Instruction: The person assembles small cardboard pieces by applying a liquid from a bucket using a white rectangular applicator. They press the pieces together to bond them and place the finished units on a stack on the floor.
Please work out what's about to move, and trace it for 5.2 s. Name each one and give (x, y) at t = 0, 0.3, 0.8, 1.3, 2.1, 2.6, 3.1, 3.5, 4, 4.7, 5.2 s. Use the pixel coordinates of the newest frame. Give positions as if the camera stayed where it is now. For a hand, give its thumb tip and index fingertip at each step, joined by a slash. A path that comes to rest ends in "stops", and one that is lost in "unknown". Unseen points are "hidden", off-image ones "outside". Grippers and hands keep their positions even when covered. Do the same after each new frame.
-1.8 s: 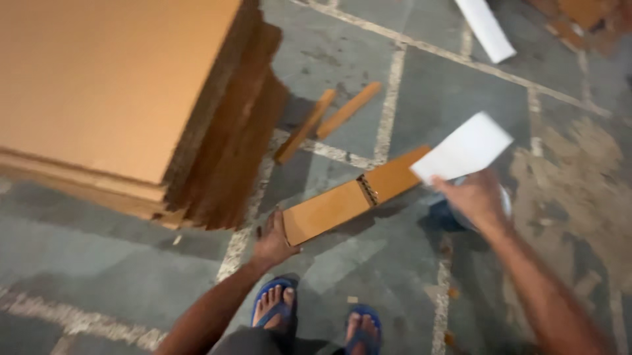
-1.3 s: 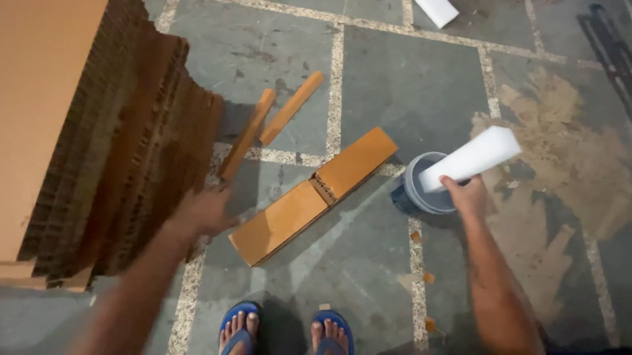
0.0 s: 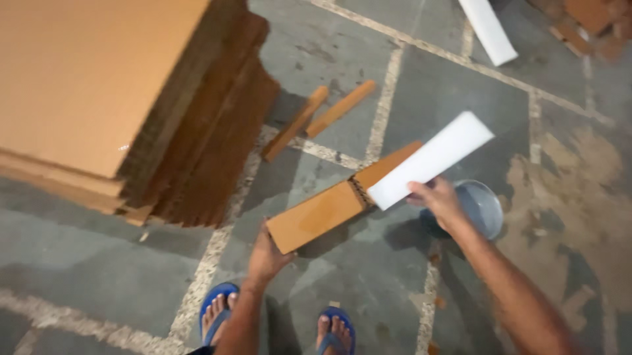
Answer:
white foam applicator: (431, 161) (356, 179) (332, 203) (347, 178) (298, 220) (354, 202) (322, 240) (324, 214) (389, 189) (393, 197) (376, 166)
left hand: (295, 250)/(266, 216) (300, 255)/(272, 220) (304, 254)/(270, 218) (303, 256)/(271, 220) (300, 259)/(272, 219) (301, 258)/(272, 220) (300, 247)/(274, 217) (301, 259)/(273, 221) (307, 257)/(277, 219) (296, 252)/(268, 215) (296, 252)/(269, 216)
right hand: (414, 186)/(413, 177) (340, 205)/(350, 197) (312, 225)/(319, 214) (330, 199)/(337, 187) (297, 242)/(296, 221) (339, 229)/(342, 213) (319, 264)/(316, 237) (314, 239)/(315, 214) (363, 212)/(367, 200) (364, 211)/(374, 201) (356, 186)/(366, 175)

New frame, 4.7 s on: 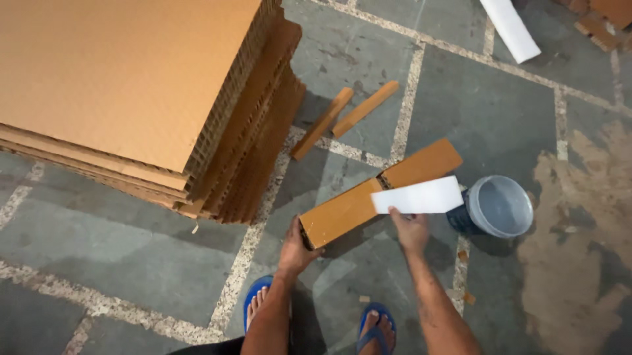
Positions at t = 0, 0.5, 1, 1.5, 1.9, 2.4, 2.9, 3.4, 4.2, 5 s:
white foam applicator: (418, 197) (401, 167) (352, 209) (382, 214) (395, 189) (358, 213) (365, 229) (347, 235) (401, 174) (389, 210)
right hand: (389, 210)/(398, 201) (381, 186)/(390, 176) (344, 230)/(349, 206) (368, 232)/(371, 217) (370, 211)/(377, 197) (345, 234)/(347, 218) (349, 244)/(349, 230) (335, 253)/(333, 237) (380, 195)/(391, 183) (367, 232)/(373, 217)

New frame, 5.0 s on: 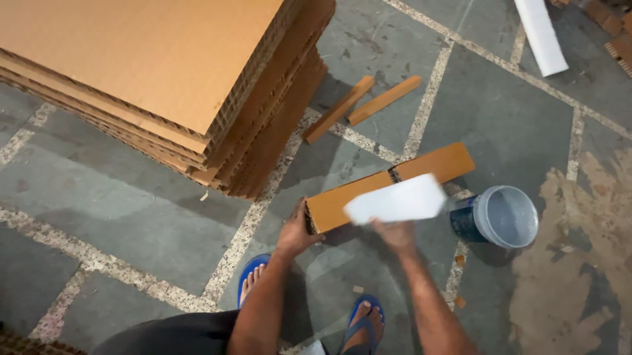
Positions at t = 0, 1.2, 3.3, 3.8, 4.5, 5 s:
white foam applicator: (396, 200) (392, 196) hidden hidden (440, 149) (558, 161)
notched honeycomb cardboard block: (391, 185) (389, 185) hidden hidden (427, 59) (427, 59)
left hand: (323, 239)/(302, 196) (321, 239)/(299, 197) (266, 183)/(270, 146) outside outside (384, 186)/outside

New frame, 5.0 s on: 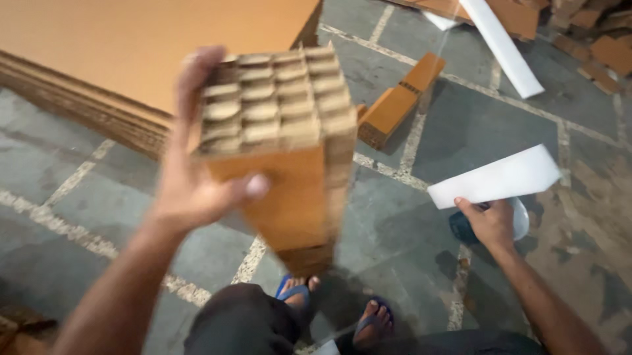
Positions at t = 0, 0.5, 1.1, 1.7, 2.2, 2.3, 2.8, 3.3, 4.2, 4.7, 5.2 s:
white foam applicator: (494, 178) (520, 216) (547, 211) (519, 211) (523, 224) (519, 223) (465, 190) (385, 216) (399, 180) (407, 194) (405, 194)
notched honeycomb cardboard block: (288, 173) (372, 184) (368, 199) (362, 206) (358, 208) (358, 208) (360, 213) stops
left hand: (266, 185)/(204, 59) (319, 233)/(281, 193) (335, 240)/(331, 201) (338, 239)/(345, 206) (335, 242)/(343, 209) (335, 242)/(342, 209) (329, 247)/(333, 209) (325, 247)/(327, 211) stops
right hand: (458, 199)/(469, 189) (480, 224)/(489, 215) (509, 224)/(524, 218) (490, 220)/(509, 220) (512, 222)/(501, 226) (509, 221)/(498, 224) (443, 201)/(451, 197) (373, 227)/(379, 220) (385, 199)/(394, 194) (386, 210)/(392, 202) (390, 211)/(392, 203)

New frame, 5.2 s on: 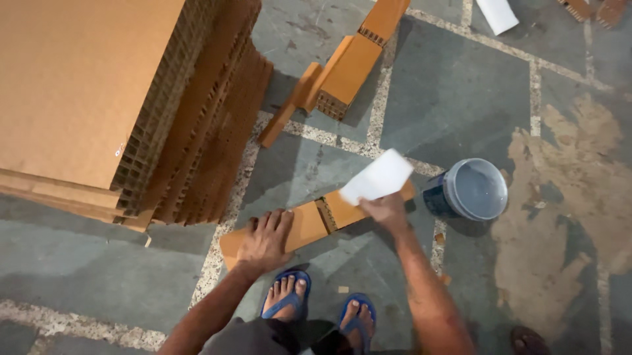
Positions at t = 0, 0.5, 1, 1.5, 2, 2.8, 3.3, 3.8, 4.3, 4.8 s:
white foam applicator: (376, 177) (388, 208) (371, 216) (426, 176) (423, 187) (400, 166) (440, 168) (374, 214) (428, 198) (426, 182)
right hand: (361, 199)/(363, 189) (371, 232)/(376, 213) (357, 237)/(362, 222) (403, 194)/(413, 185) (392, 202)/(402, 194) (383, 187)/(385, 175) (411, 187)/(424, 176) (362, 233)/(368, 217) (401, 212)/(415, 202) (395, 197)/(410, 188)

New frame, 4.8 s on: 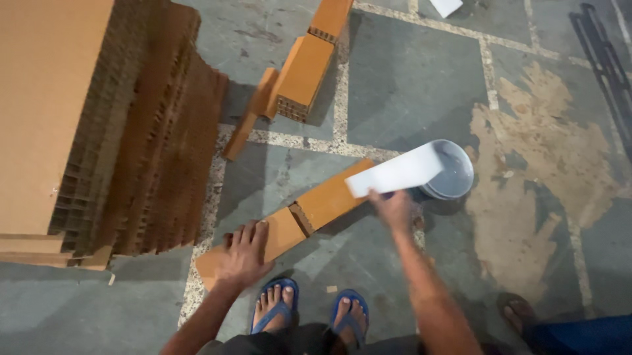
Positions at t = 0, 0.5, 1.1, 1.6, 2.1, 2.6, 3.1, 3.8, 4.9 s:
white foam applicator: (395, 172) (338, 202) (331, 194) (396, 187) (333, 174) (309, 176) (369, 212) (297, 183) (369, 222)
right hand: (368, 191)/(381, 180) (329, 226)/(330, 211) (322, 217)/(322, 204) (373, 206)/(381, 197) (320, 202)/(328, 190) (304, 205)/(308, 188) (346, 222)/(353, 207) (300, 205)/(307, 190) (345, 232)/(354, 221)

